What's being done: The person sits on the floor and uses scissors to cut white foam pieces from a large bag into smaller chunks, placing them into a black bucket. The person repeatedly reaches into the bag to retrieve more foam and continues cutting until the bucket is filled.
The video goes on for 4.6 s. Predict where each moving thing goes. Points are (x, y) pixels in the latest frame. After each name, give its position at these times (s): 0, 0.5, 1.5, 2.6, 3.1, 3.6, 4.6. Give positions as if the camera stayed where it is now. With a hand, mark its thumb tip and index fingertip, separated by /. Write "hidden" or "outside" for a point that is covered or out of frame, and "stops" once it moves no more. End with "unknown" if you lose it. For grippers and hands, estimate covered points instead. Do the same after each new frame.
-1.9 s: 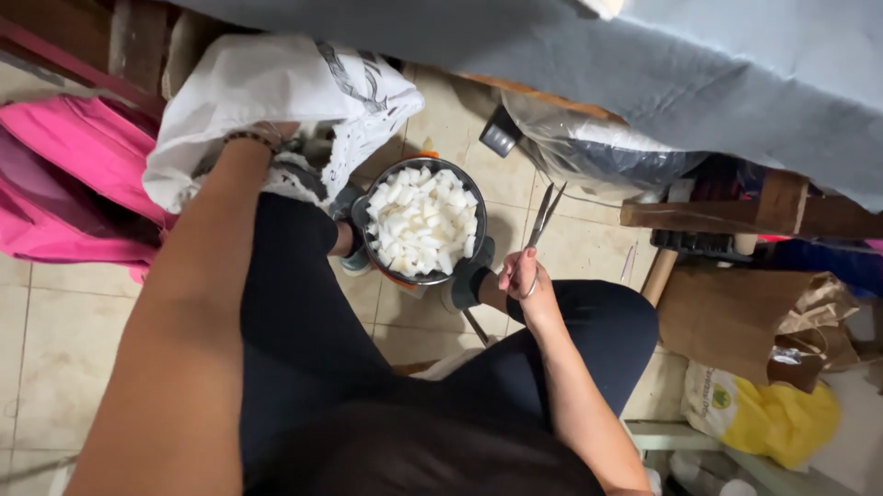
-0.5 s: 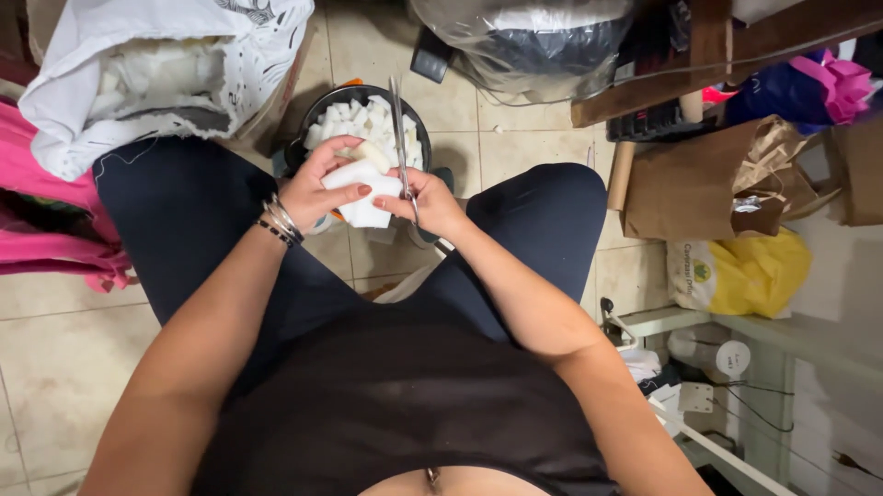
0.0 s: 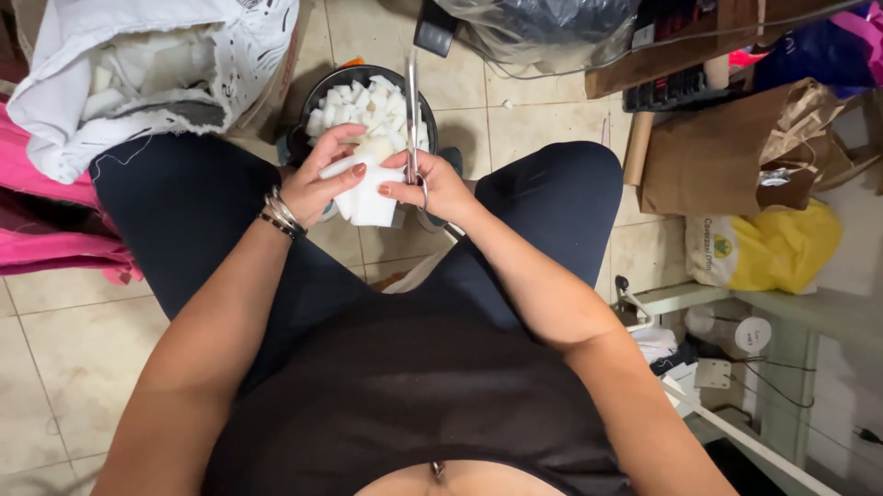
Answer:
metal scissors: (414, 138) (415, 127) (432, 122) (370, 182) (372, 175) (380, 178) (380, 181)
handful of white foam pieces: (366, 186) (370, 197) (380, 165) (337, 163) (348, 157) (341, 160) (341, 167)
left hand: (365, 171)/(360, 132) (374, 178)/(371, 135) (382, 169)/(375, 153) (343, 154)/(332, 150) (348, 153)/(338, 150) (331, 151)/(330, 145) (337, 161)/(320, 161)
right hand: (383, 192)/(385, 164) (387, 191)/(390, 170) (391, 159)/(399, 144) (357, 197)/(377, 211) (353, 182)/(382, 209) (356, 195)/(392, 211) (357, 193)/(392, 213)

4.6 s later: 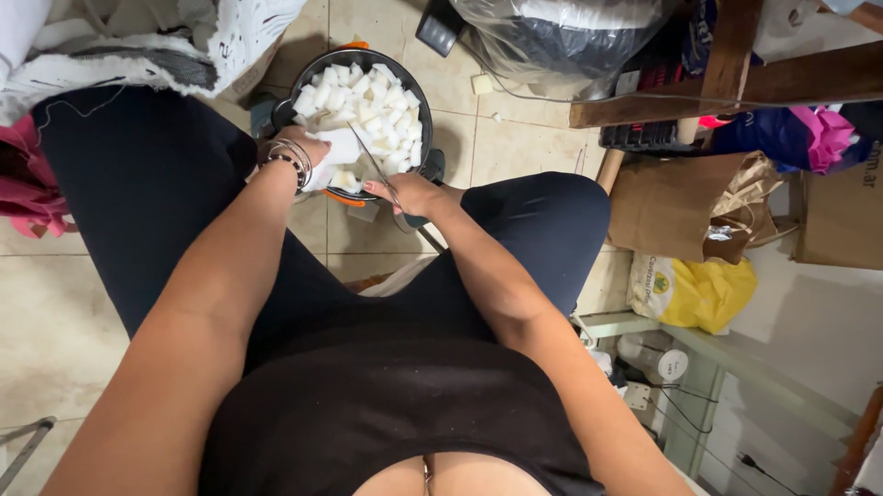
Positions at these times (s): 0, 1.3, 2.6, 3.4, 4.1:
left hand: (330, 144)/(310, 139) (333, 145)/(320, 137) (340, 143)/(328, 137) (331, 147)/(315, 137) (339, 145)/(329, 140)

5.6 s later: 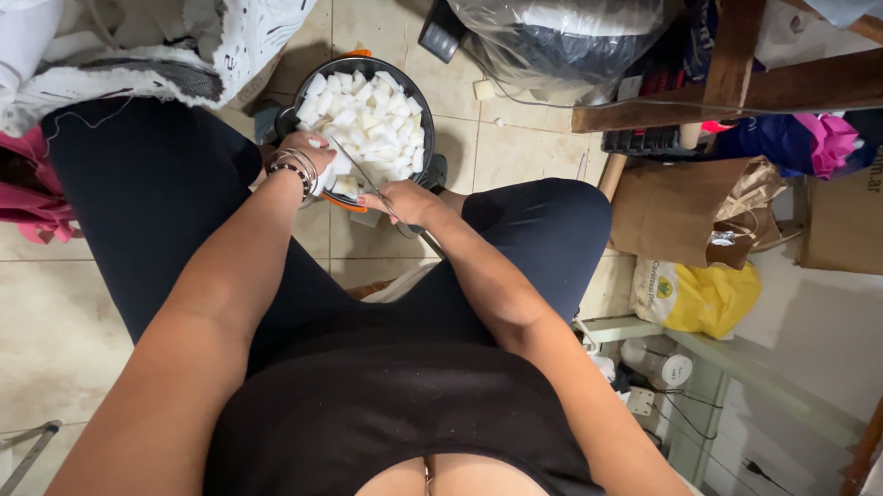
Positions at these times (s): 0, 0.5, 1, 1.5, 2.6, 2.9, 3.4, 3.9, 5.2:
metal scissors: (370, 183) (360, 183) (368, 174) (385, 164) (377, 155) (379, 140) (383, 145) (407, 127) (375, 163)
handful of white foam pieces: (333, 164) (324, 160) (329, 164) (316, 152) (347, 174) (351, 170) (322, 127) (351, 130) (349, 141)
left hand: (336, 154)/(328, 147) (334, 136)/(323, 135) (342, 148)/(330, 144) (328, 139)/(326, 133) (367, 153)/(367, 138) (361, 146)/(369, 127) (319, 106)/(322, 85) (351, 99)/(349, 86) (362, 131)/(341, 131)
right hand: (354, 201)/(384, 220) (351, 200)/(374, 230) (354, 189)/(380, 215) (368, 170)/(385, 202) (363, 180)/(364, 158) (371, 170)/(374, 162) (386, 177)/(381, 167) (385, 143)/(387, 150) (363, 185)/(384, 211)

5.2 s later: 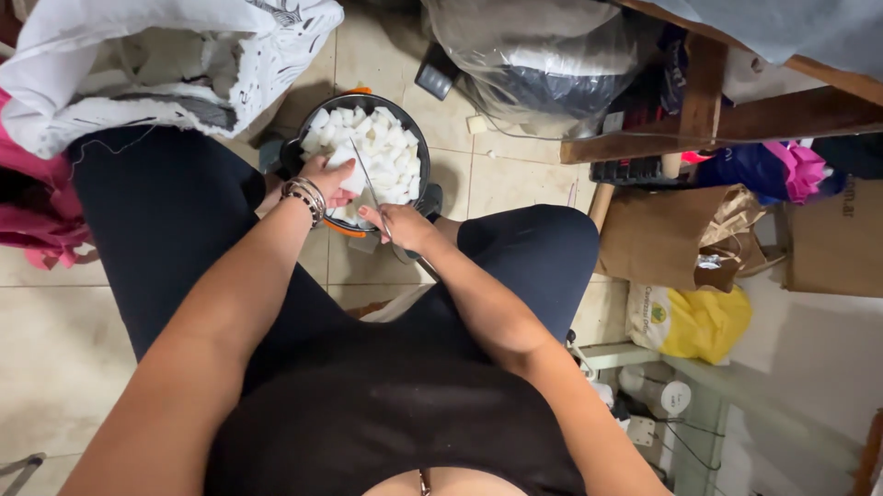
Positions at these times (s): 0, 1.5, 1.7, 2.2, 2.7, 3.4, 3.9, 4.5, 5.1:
metal scissors: (370, 189) (375, 202) stops
left hand: (359, 160)/(339, 161) (342, 183)/(318, 173) (329, 180)/(315, 170) (341, 178)/(328, 166) (344, 185)/(335, 172) (337, 172)/(340, 161) (347, 180)/(325, 167) (327, 174)/(320, 166) (343, 177)/(334, 168)

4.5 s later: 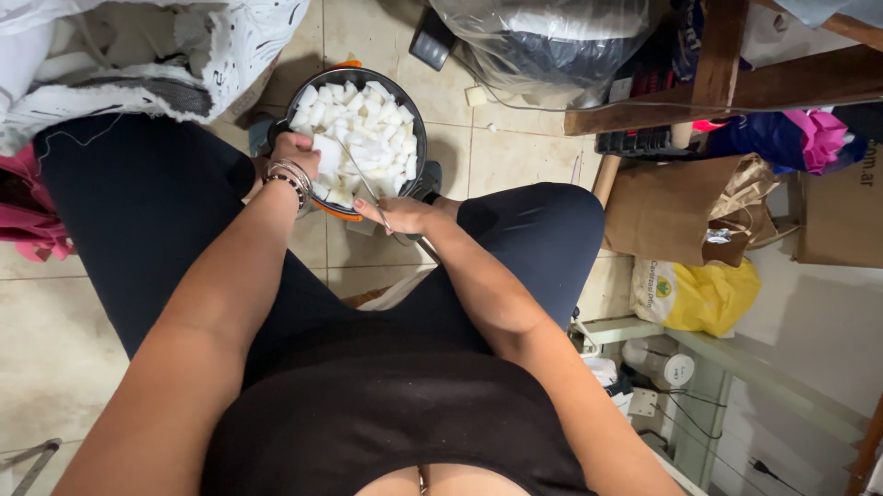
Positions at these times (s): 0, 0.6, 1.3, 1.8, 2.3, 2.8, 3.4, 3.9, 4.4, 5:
left hand: (318, 153)/(311, 144) (336, 156)/(325, 146) (326, 152)/(321, 137) (343, 161)/(327, 152) (325, 158)/(313, 142) (332, 157)/(315, 142) (334, 166)/(312, 137) (329, 174)/(347, 156) (331, 168)/(339, 155) (334, 159)/(336, 152)
right hand: (349, 202)/(376, 226) (347, 194)/(373, 221) (348, 202)/(377, 226) (351, 203)/(382, 220) (347, 206)/(378, 232) (349, 206)/(378, 221) (357, 208)/(380, 221) (372, 212)/(379, 215) (369, 218)/(376, 222) (394, 217)/(417, 207)

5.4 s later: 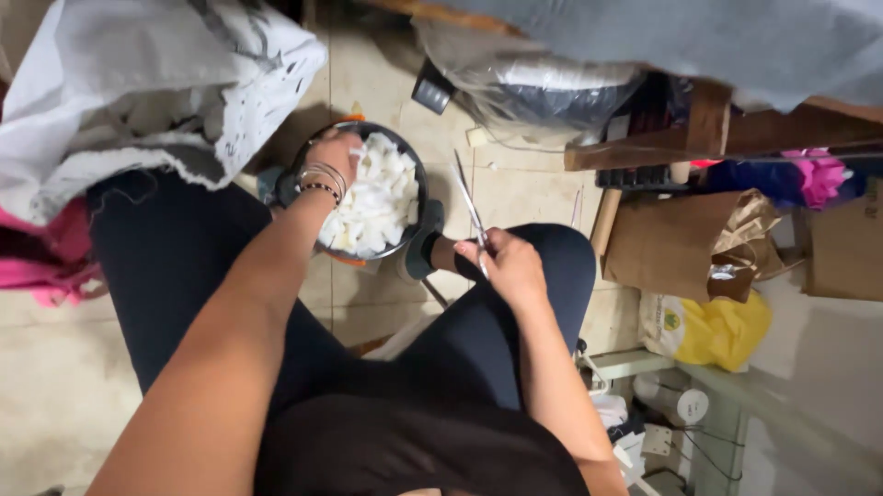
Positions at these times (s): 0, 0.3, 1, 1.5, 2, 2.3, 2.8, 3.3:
metal scissors: (476, 225) (450, 204) (464, 187) (460, 208) (444, 218) (439, 209) (436, 207) (621, 265)
left hand: (357, 160)/(360, 147) (370, 176)/(376, 164) (269, 213)/(274, 197) (229, 246)/(234, 223) (229, 245)/(234, 224) (229, 248)/(234, 227) (232, 253)/(238, 233) (186, 182)/(192, 158)
right hand: (457, 247)/(477, 254) (437, 226)/(456, 236) (450, 216)/(466, 231) (444, 234)/(465, 243) (433, 247)/(454, 250) (428, 239)/(456, 245) (427, 236)/(444, 234) (587, 272)/(564, 265)

